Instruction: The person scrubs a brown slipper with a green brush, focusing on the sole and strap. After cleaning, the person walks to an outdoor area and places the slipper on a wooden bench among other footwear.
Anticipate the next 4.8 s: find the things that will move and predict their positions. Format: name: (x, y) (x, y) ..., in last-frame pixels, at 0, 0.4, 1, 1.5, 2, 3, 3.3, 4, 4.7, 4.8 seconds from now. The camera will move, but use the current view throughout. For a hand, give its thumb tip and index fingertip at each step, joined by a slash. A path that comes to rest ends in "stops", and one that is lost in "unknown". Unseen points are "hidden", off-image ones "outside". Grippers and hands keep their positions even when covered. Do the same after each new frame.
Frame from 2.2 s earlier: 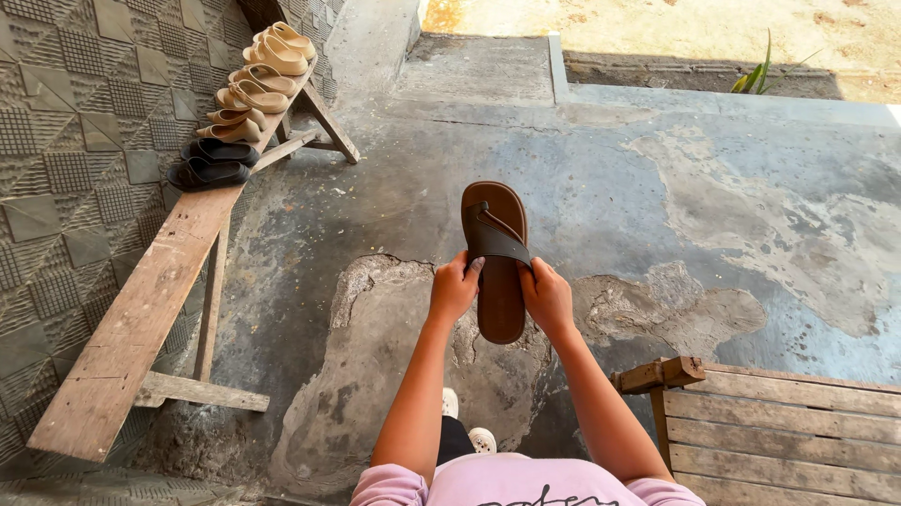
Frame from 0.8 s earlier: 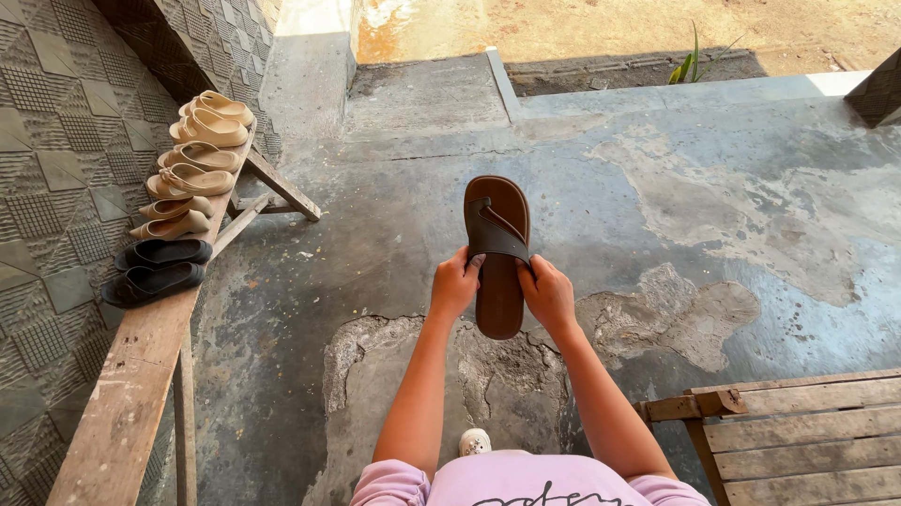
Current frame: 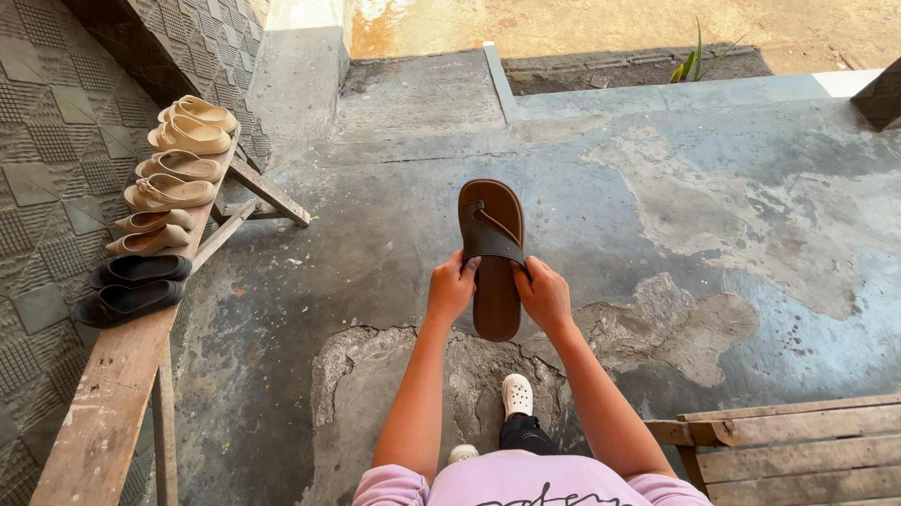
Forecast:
brown slipper with dark strap: (494, 260) (502, 249) (511, 241) (514, 234) (486, 230) (357, 226) (316, 231) (280, 219) (271, 209) (268, 209)
left hand: (478, 255)/(476, 258) (486, 247)/(485, 252) (494, 239)/(493, 239) (498, 231)/(498, 233) (470, 227)/(470, 233) (339, 227)/(343, 236) (298, 235)/(304, 244) (266, 227)/(274, 236) (258, 217)/(260, 226) (256, 218)/(257, 226)
right hand: (516, 265)/(528, 276) (525, 252)/(536, 262) (535, 242)/(545, 252) (537, 234)/(549, 244) (509, 229)/(521, 238) (377, 224)/(394, 229) (335, 226)/(353, 229) (296, 205)/(313, 203) (279, 192)/(296, 188) (274, 191)/(291, 187)

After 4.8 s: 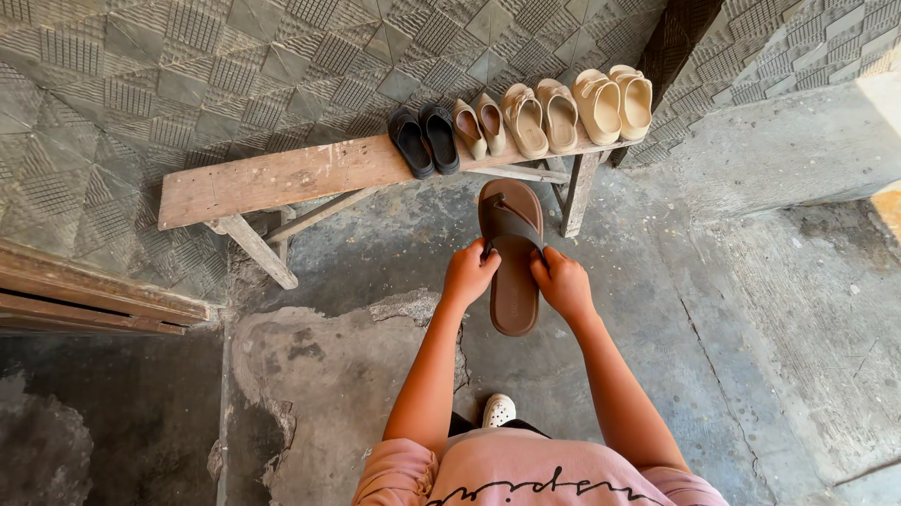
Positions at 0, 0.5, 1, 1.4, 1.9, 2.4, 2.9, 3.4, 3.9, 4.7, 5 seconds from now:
brown slipper with dark strap: (512, 257) (497, 222) (481, 173) (455, 134) (426, 112) (405, 89) (405, 76) (421, 63) (419, 54) (391, 82) (389, 105)
left hand: (496, 252)/(491, 253) (483, 220)/(476, 221) (468, 171)/(460, 176) (443, 135)/(439, 141) (416, 115)/(409, 122) (394, 93)/(391, 101) (394, 84)/(390, 91) (410, 72)/(405, 80) (408, 66)/(403, 75) (383, 90)/(378, 98) (381, 110)/(376, 119)
right hand: (534, 256)/(548, 268) (518, 220)/(532, 231) (501, 173)/(515, 184) (475, 134)/(490, 148) (445, 110)/(458, 119) (421, 84)/(435, 93) (418, 69)/(432, 79) (432, 56)/(445, 64) (430, 48)/(442, 55) (402, 74)/(412, 81) (399, 97)/(412, 103)

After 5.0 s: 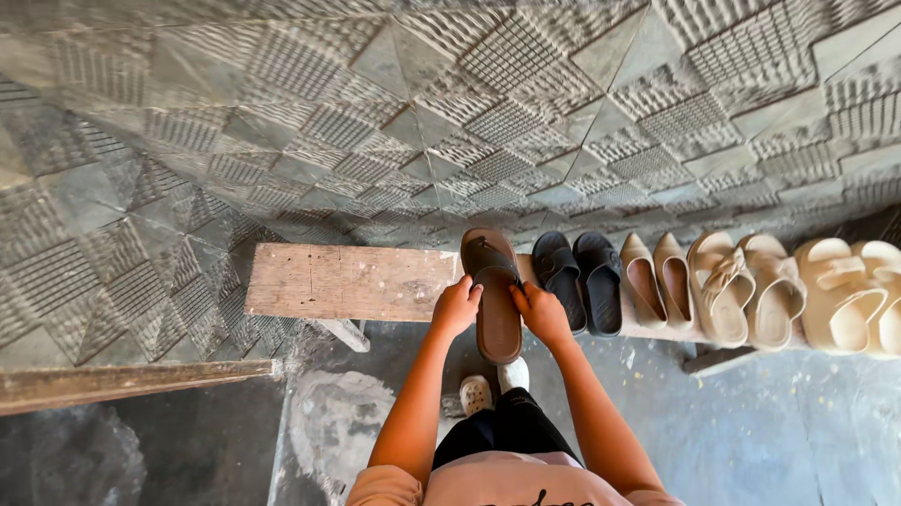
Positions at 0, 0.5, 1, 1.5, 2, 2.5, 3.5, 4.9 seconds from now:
brown slipper with dark strap: (494, 295) (485, 333) (494, 345) (487, 339) (489, 338) (487, 343) (504, 309) hidden
left hand: (480, 286)/(470, 290) (471, 333)/(469, 338) (479, 347)/(478, 349) (474, 342)/(470, 352) (474, 344)/(473, 344) (477, 350)/(470, 348) (483, 260)/(480, 261) (396, 37)/(399, 73)
right hand: (512, 290)/(525, 299) (498, 337)/(510, 342) (505, 352)/(517, 357) (498, 344)/(510, 353) (501, 346)/(512, 356) (497, 355)/(506, 370) (504, 252)/(505, 259) outside

